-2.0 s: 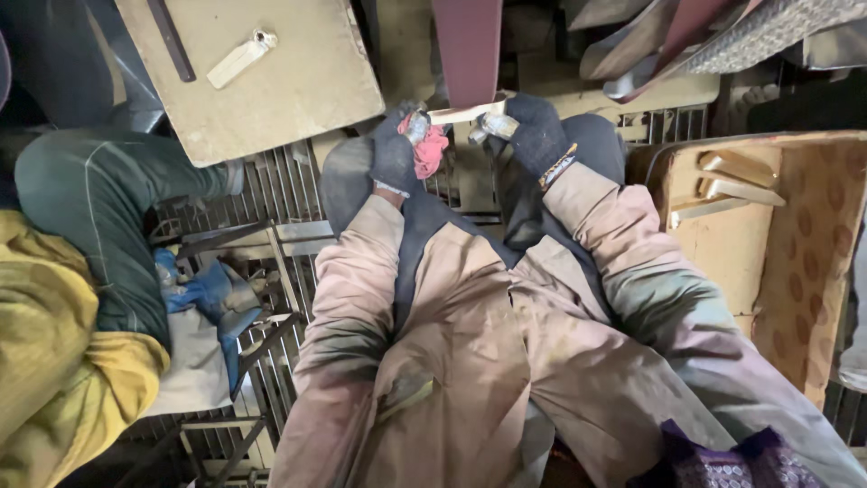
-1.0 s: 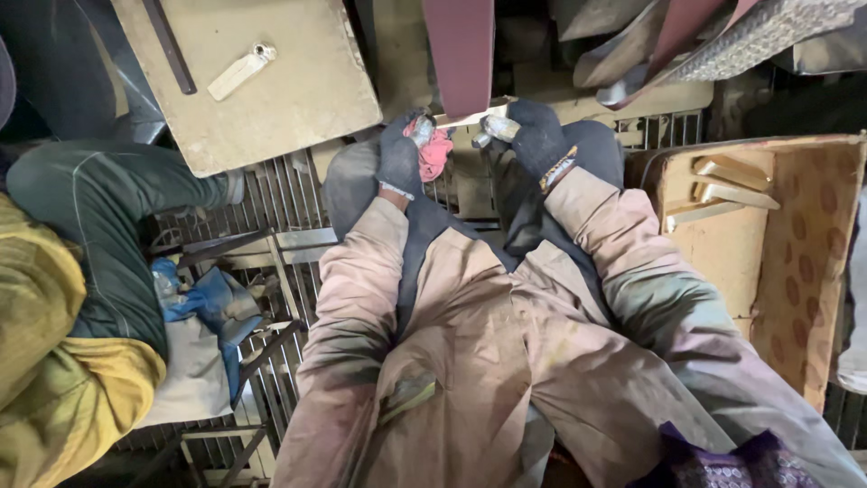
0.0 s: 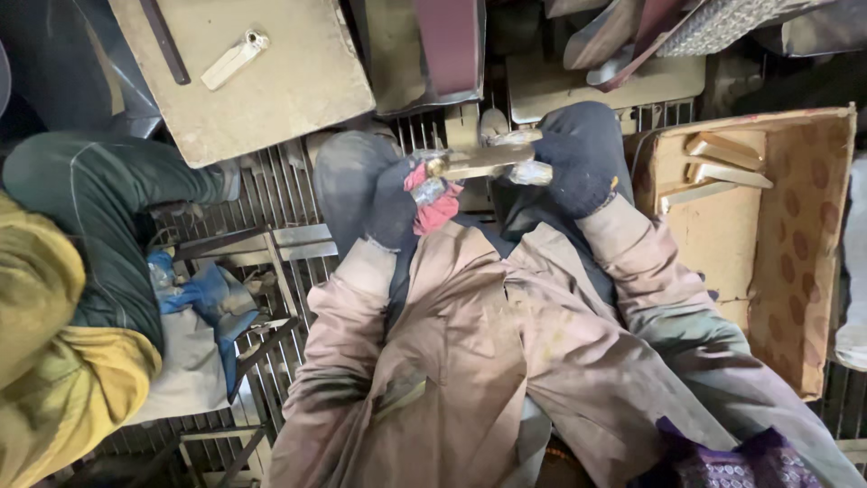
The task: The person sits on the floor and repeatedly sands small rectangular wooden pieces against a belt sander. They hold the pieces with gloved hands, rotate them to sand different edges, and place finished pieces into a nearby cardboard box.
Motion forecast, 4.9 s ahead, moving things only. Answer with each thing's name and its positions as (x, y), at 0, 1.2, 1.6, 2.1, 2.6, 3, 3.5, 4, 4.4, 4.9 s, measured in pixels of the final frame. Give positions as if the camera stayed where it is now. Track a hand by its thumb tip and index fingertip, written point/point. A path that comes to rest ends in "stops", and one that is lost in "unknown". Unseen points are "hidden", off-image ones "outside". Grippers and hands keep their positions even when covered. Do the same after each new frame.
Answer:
flat pale gold handle piece: (482, 161) (473, 101) (472, 106) (465, 107) (461, 104) (463, 107) (488, 181) (498, 186) (480, 99) (477, 96)
small pink rag: (433, 203) (441, 140) (439, 146) (435, 149) (432, 144) (433, 147) (446, 237) (447, 238) (437, 143) (439, 137)
left hand: (432, 172)/(449, 191) (439, 118)/(447, 111) (431, 122)/(436, 108) (422, 119)/(429, 116) (428, 119)/(427, 116) (421, 115)/(424, 112) (453, 225)/(473, 217) (462, 222)/(469, 219) (437, 109)/(445, 117) (444, 115)/(451, 108)
right hand: (505, 173)/(513, 153) (506, 92)/(501, 86) (504, 93)/(501, 90) (505, 95)/(494, 86) (498, 95)/(491, 80) (499, 93)/(490, 83) (517, 184)/(508, 149) (530, 196)/(523, 163) (512, 103)/(506, 94) (506, 88)/(501, 83)

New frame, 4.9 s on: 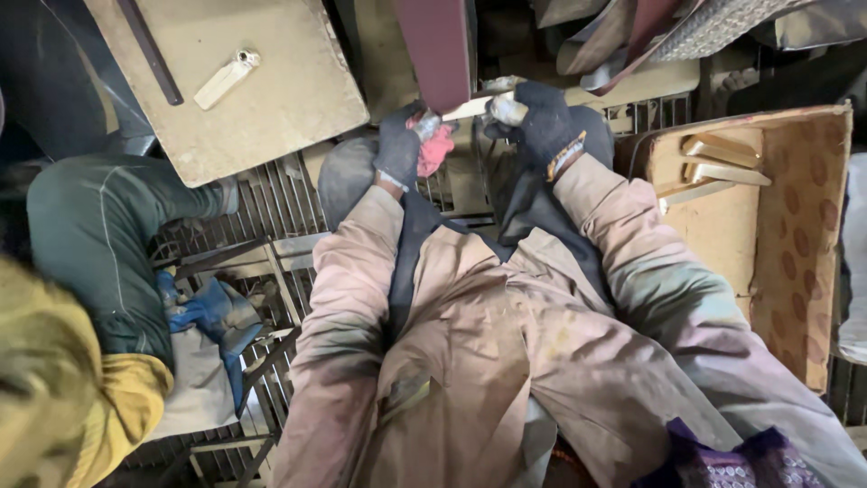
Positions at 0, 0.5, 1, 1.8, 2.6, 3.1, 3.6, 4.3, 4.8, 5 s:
flat pale gold handle piece: (469, 107) (462, 111) (459, 111) (504, 216) (481, 218) (448, 123) (442, 110) (438, 114) stops
small pink rag: (432, 148) (431, 148) (427, 148) (457, 274) (439, 268) (404, 169) (406, 149) (401, 154) (399, 157) (397, 161)
left hand: (436, 125)/(443, 118) (432, 115)/(435, 109) (424, 116)/(426, 110) (473, 263)/(468, 234) (428, 247)/(426, 222) (398, 137)/(406, 128) (396, 119)/(406, 115) (384, 121)/(397, 114) (392, 124)/(396, 121) (388, 134)/(392, 126)
right hand: (498, 103)/(492, 96) (495, 101)/(487, 92) (490, 102)/(482, 88) (537, 225)/(518, 177) (518, 234)/(495, 196) (479, 136)/(471, 132) (471, 115)/(462, 113) (464, 118)/(458, 120) (460, 124)/(457, 124) (461, 127)/(457, 123)

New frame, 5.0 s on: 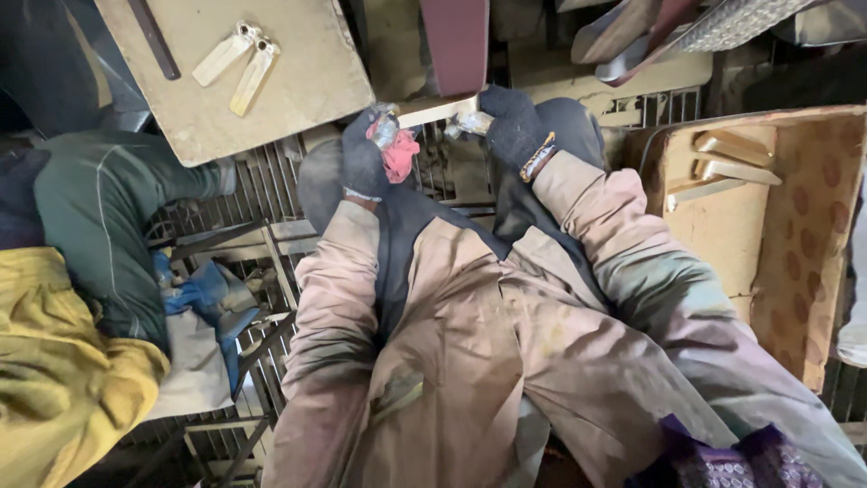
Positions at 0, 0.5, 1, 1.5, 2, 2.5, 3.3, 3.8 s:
flat pale gold handle piece: (436, 110) (435, 104) (491, 196) (501, 206) (500, 205) (500, 206) (580, 193) (763, 202)
small pink rag: (397, 153) (400, 146) (447, 263) (461, 275) (461, 278) (457, 272) (456, 264) (455, 259)
left hand: (388, 125)/(392, 116) (387, 119)/(393, 112) (454, 242)/(458, 216) (474, 260)/(474, 232) (473, 261)/(471, 236) (471, 257)/(472, 244) (463, 246)/(464, 225) (456, 236)/(458, 223)
right hand: (463, 120)/(459, 116) (464, 110)/(460, 109) (514, 196)/(492, 154) (531, 199)/(515, 170) (530, 176)/(517, 162) (527, 189)/(514, 165) (643, 159)/(622, 126) (792, 165)/(799, 147)

